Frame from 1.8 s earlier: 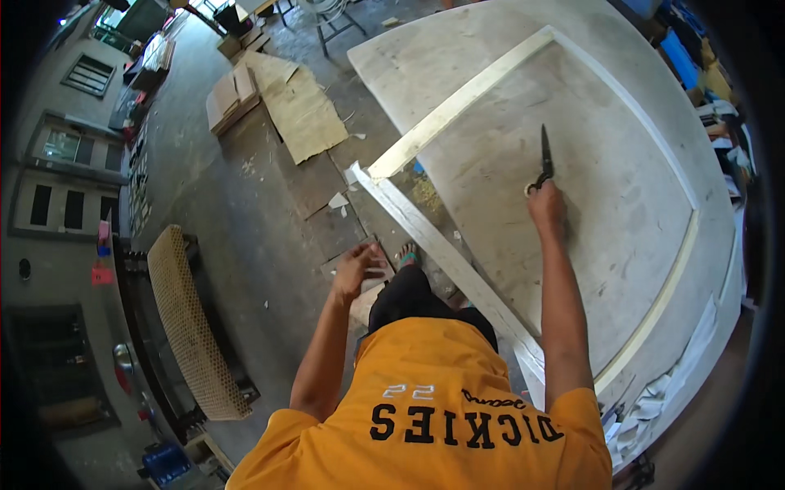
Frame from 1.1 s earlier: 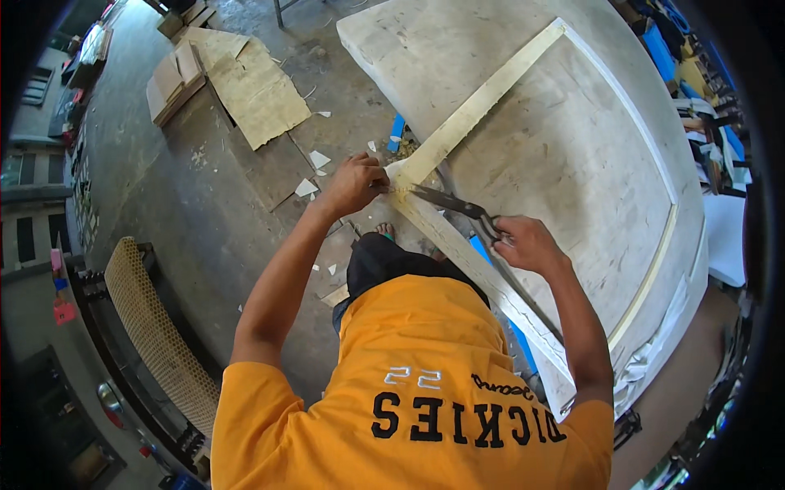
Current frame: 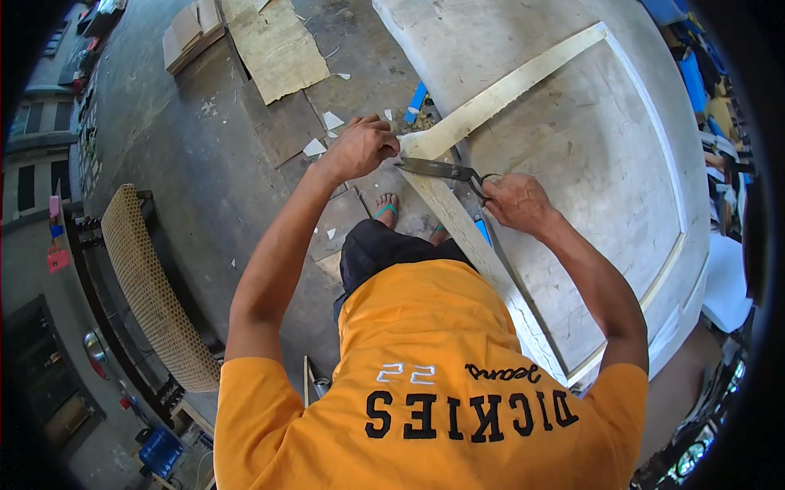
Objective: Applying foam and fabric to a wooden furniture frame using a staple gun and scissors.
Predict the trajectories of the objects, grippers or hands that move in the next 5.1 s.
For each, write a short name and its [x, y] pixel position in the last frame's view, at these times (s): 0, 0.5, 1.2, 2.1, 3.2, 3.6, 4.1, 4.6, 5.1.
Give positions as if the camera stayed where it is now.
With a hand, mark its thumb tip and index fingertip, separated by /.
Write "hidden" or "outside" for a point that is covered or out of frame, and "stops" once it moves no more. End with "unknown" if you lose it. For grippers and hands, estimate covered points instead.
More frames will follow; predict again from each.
large black tailor's scissors: [454, 171] [446, 174] [423, 175] [534, 177] [576, 227] stops
chrome staple gun: hidden hidden hidden [558, 404] [558, 404] [520, 430] [332, 298] [230, 207] [235, 192]
left hand: [391, 152]/[391, 153] [393, 150]/[392, 150] [391, 147]/[390, 146] [297, 111]/[293, 100] [299, 226]/[307, 225] [313, 175]/[320, 177] [333, 91]/[336, 95] [306, 105]/[309, 109] [318, 119]/[320, 120]
right hand: [491, 199]/[495, 193] [479, 205]/[484, 200] [453, 211]/[460, 205] [513, 216]/[515, 217] [541, 383]/[555, 383] [496, 401]/[496, 400] [320, 328]/[318, 322] [231, 208]/[234, 206] [238, 195]/[240, 194]

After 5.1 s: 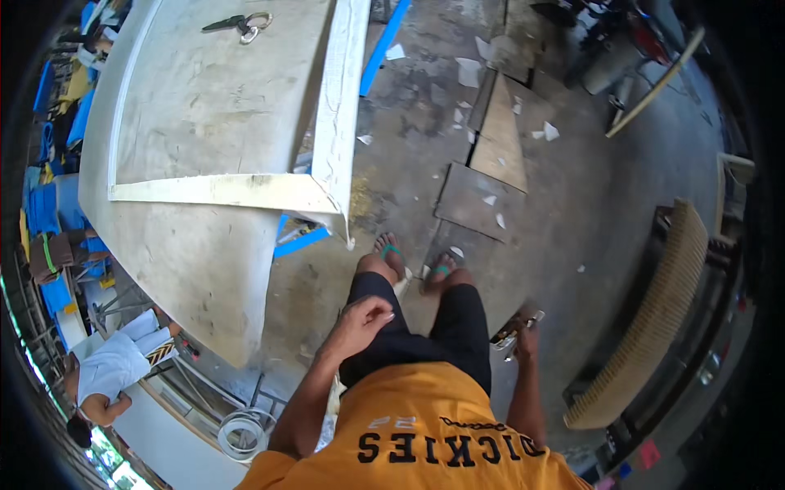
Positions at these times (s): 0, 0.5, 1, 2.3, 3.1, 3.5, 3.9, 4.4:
chrome staple gun: [515, 331] [521, 188] [506, 223] [351, 255] [366, 229] [479, 183] [486, 214] [490, 233]
left hand: [384, 315]/[384, 312] [262, 239]/[254, 214] [314, 239]/[290, 199] [331, 199]/[325, 207] [332, 199]/[326, 206] [328, 203]/[322, 207] [285, 198]/[280, 188] [327, 197]/[317, 188]
right hand: [517, 319]/[515, 316] [522, 196]/[522, 190] [520, 206]/[522, 197] [409, 221]/[408, 219] [410, 200]/[407, 197] [481, 194]/[488, 190] [483, 223]/[495, 223] [490, 203]/[494, 203]

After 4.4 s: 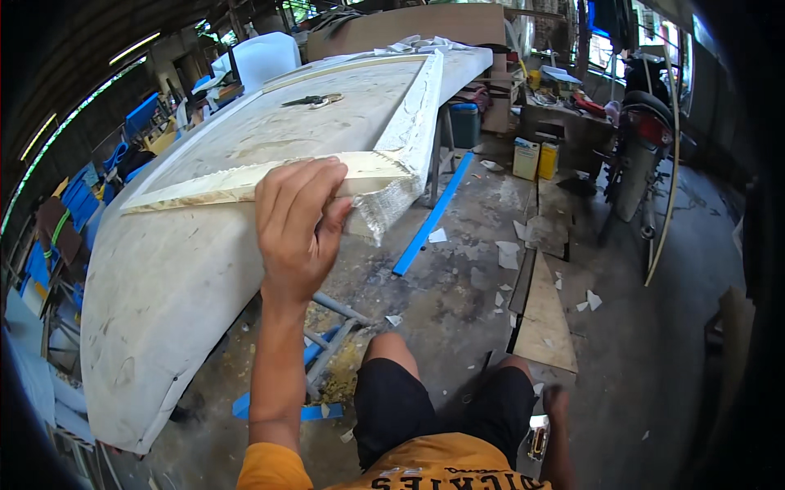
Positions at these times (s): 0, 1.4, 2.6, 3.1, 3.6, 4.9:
chrome staple gun: [537, 437] [537, 437] [537, 437] [537, 437] [529, 431] [497, 345]
left hand: [359, 203]/[350, 181] [388, 200]/[411, 177] [402, 165]/[401, 160] [343, 161]/[361, 148] unknown
right hand: [545, 391]/[548, 393] [426, 202]/[418, 184] [422, 215]/[438, 150] [563, 409]/[560, 408] [530, 438]/[533, 440] [503, 430]/[494, 394]

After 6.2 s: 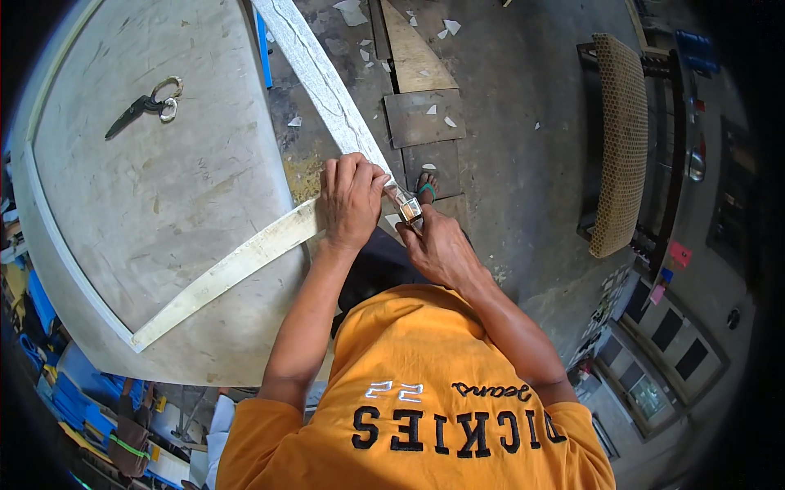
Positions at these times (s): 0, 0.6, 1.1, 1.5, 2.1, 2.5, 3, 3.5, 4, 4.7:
chrome staple gun: [405, 206] [404, 201] [410, 200] [448, 224] [433, 235] [418, 235] [373, 223] [392, 229] [428, 224] [401, 199]
left hand: [383, 178]/[377, 174] [380, 175]/[375, 172] [380, 173]/[376, 171] [358, 183]/[349, 177] [360, 207]/[352, 207] [354, 198]/[345, 189] [352, 195]/[347, 172] [352, 196]/[347, 175] [377, 199]/[352, 172] [367, 194]/[352, 176]
right hand: [407, 230]/[421, 231] [407, 227]/[419, 226] [409, 221]/[417, 217] [454, 258]/[453, 252] [444, 264]/[446, 260] [424, 266]/[431, 260] [381, 255]/[390, 248] [398, 261]/[405, 253] [430, 259]/[436, 252] [406, 228]/[419, 228]

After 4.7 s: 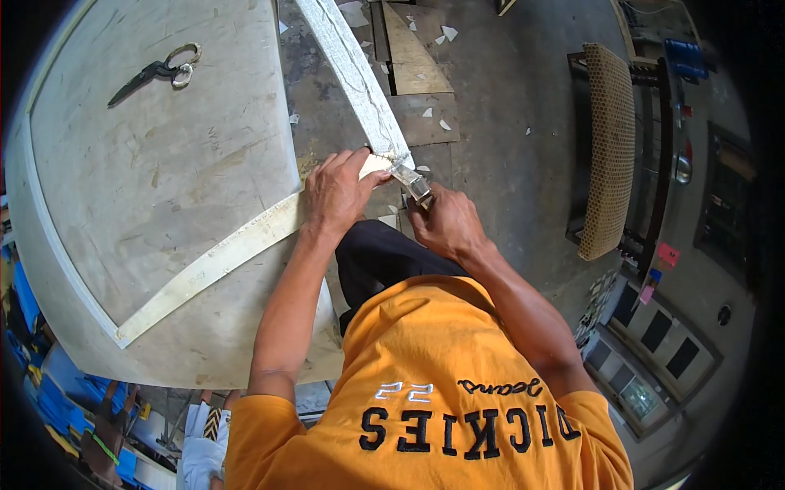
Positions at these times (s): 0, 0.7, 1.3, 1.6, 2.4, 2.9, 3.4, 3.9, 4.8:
large black tailor's scissors: [158, 70] [158, 70] [158, 70] [158, 70] [158, 70] [158, 70] [158, 70] [158, 70] [145, 84]
chrome staple gun: [412, 185] [400, 199] [388, 208] [423, 215] [525, 170] [490, 66] outside hidden hidden
left hand: [381, 176]/[365, 159] [376, 170]/[366, 155] [375, 165]/[365, 158] [376, 163]/[363, 162] [395, 214]/[349, 208] [295, 229]/[279, 226] outside outside [366, 1]/[361, 13]
right hand: [420, 212]/[431, 212] [402, 222]/[413, 219] [394, 231]/[402, 226] [430, 238]/[433, 228] [510, 168]/[508, 166] [477, 66]/[476, 71] outside outside [177, 74]/[166, 78]

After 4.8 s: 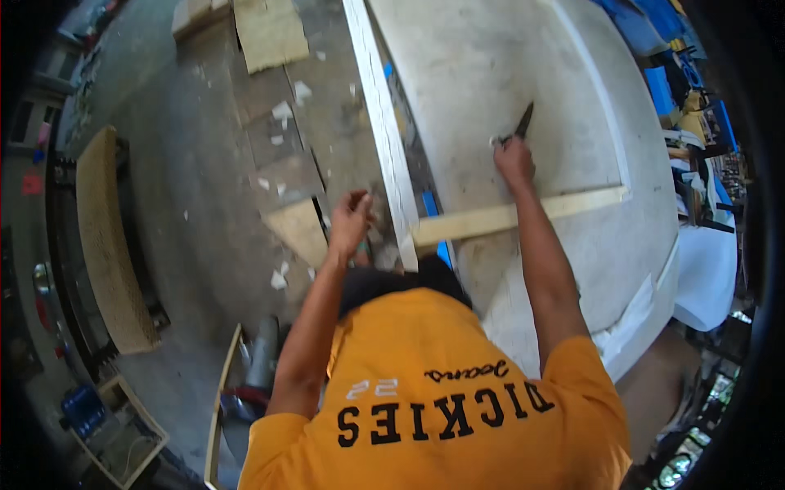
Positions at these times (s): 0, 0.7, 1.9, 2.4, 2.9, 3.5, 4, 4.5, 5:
large black tailor's scissors: [518, 132] [510, 157] [433, 206] [429, 209] [424, 202] [415, 200] [410, 212] [409, 220] [408, 228]
small white fabric scrap: hidden hidden hidden hidden [394, 254] [394, 254] [394, 254] [394, 253] [362, 257]
left hand: [369, 199]/[369, 196] [402, 251]/[393, 243] [404, 259]/[403, 258] [402, 259]/[400, 259] [389, 258]/[386, 257] [386, 257]/[383, 256] [387, 257]/[386, 255] [387, 257]/[385, 255] [357, 266]/[356, 265]
right hand: [496, 144]/[505, 148] [510, 177]/[505, 178] [468, 189]/[467, 184] [465, 188]/[466, 183] [461, 178]/[459, 172] [453, 165]/[447, 159] [442, 177]/[435, 173] [437, 180]/[429, 175] [441, 185]/[437, 184]

